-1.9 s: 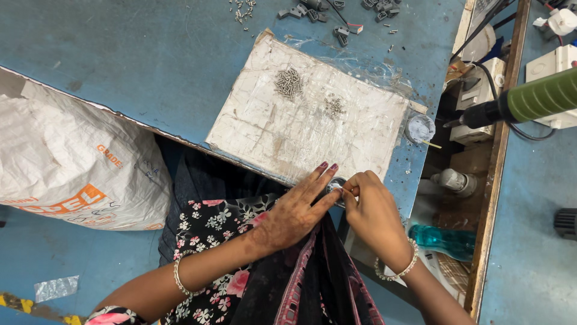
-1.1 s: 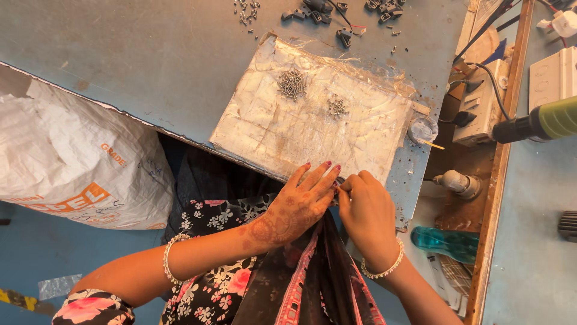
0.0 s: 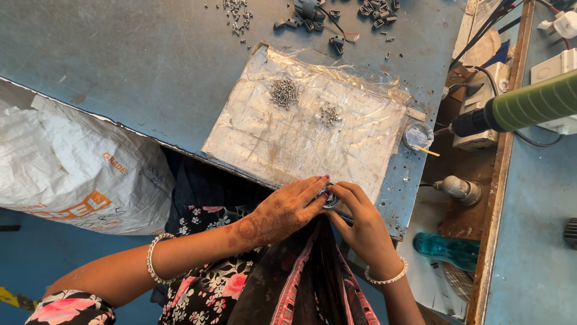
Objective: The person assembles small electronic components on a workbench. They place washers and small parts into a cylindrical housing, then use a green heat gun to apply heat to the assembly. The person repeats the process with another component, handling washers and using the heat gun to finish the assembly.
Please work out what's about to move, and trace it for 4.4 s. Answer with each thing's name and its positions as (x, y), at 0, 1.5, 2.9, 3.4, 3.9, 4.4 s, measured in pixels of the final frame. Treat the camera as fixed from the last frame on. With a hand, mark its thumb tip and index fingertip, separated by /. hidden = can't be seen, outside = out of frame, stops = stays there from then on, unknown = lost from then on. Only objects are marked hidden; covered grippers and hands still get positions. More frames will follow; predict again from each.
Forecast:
right hand: (329, 214)/(331, 187) (327, 192)/(328, 182) (322, 211)/(329, 181) stops

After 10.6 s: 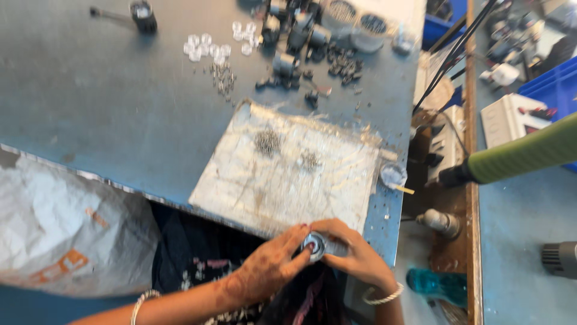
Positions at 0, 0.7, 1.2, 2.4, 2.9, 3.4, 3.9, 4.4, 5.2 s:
green electric screwdriver: (523, 154) (523, 154) (523, 154) (523, 154) (523, 154) (523, 154) (483, 225) (437, 269) (434, 263)
right hand: (323, 257)/(314, 230) (329, 188)/(331, 185) (382, 201)/(378, 191) (320, 255)/(321, 247) (320, 251)/(322, 243) (523, 202)/(528, 186) outside/(527, 178) outside/(405, 250) (470, 319)/(393, 249)

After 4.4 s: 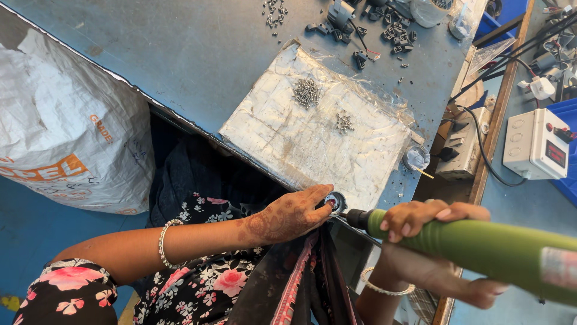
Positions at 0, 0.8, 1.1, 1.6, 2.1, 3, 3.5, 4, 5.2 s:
grey cylindrical housing with wire: (334, 202) (336, 199) (337, 199) (336, 200) (334, 200) (334, 200) (331, 200) (338, 207) (348, 173)
green electric screwdriver: (478, 246) (464, 239) (460, 238) (449, 225) (446, 224) (507, 212) (548, 190) outside outside
left hand: (323, 215)/(328, 202) (322, 212)/(328, 201) (322, 212)/(331, 199) (321, 212)/(329, 201) (323, 214)/(330, 202) (329, 218)/(332, 198) (333, 220)/(331, 181) (324, 216)/(332, 177) (366, 282)/(376, 242)
right hand: (515, 311)/(441, 224) (481, 297)/(419, 222) (478, 299)/(418, 218) (449, 269)/(407, 201) (446, 270)/(401, 200) (570, 281)/(491, 200) outside/(564, 181) (324, 220)/(341, 183) (332, 172)/(350, 167)

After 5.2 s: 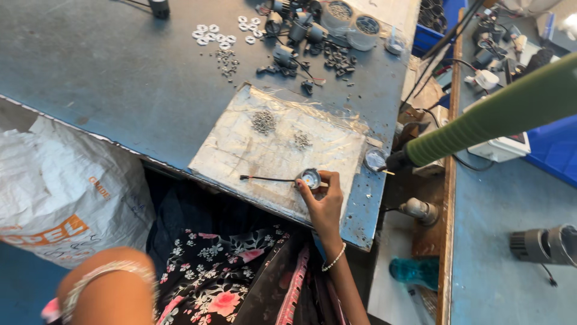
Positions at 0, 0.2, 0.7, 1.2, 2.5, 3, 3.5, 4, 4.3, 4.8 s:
green electric screwdriver: (496, 116) (496, 116) (496, 116) (496, 116) (474, 127) (470, 133) (428, 128) (425, 125) (416, 125) (418, 124)
left hand: (298, 250)/(305, 218) (284, 246)/(288, 220) (266, 217)/(266, 199) (293, 139)/(293, 131) (329, 178)/(335, 159) (328, 182)/(328, 158) (329, 174)/(329, 150) (331, 174)/(331, 143) (329, 174)/(337, 141) (329, 178)/(327, 138)
right hand: (297, 182)/(314, 176) (297, 180)/(314, 175) (294, 184)/(312, 177) (297, 187)/(316, 177) (510, 154)/(435, 123) (501, 163)/(428, 129) (455, 147)/(402, 116) (449, 145)/(397, 115) (440, 145)/(392, 116) (440, 150)/(395, 115)

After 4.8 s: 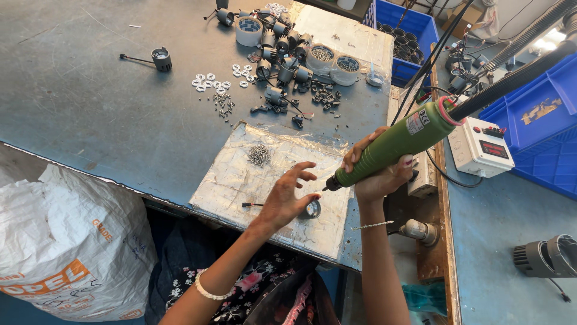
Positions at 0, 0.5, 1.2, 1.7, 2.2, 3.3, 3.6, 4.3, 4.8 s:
green electric screwdriver: (394, 144) (394, 158) (390, 186) (389, 186) (379, 187) (378, 175) (382, 178) (397, 179) (399, 169)
left hand: (321, 201)/(316, 164) (315, 227)/(307, 197) (312, 232)/(307, 214) (313, 230)/(308, 213) (315, 228)/(308, 211) (315, 228)/(307, 213) (314, 228)/(309, 192) (312, 226)/(313, 201) (312, 225)/(312, 201)
right hand: (414, 166)/(373, 137) (413, 175)/(370, 153) (396, 199)/(358, 170) (390, 200)/(356, 172) (379, 202)/(345, 177) (385, 188)/(349, 168) (385, 191)/(351, 171) (401, 196)/(357, 168) (400, 176)/(371, 160)

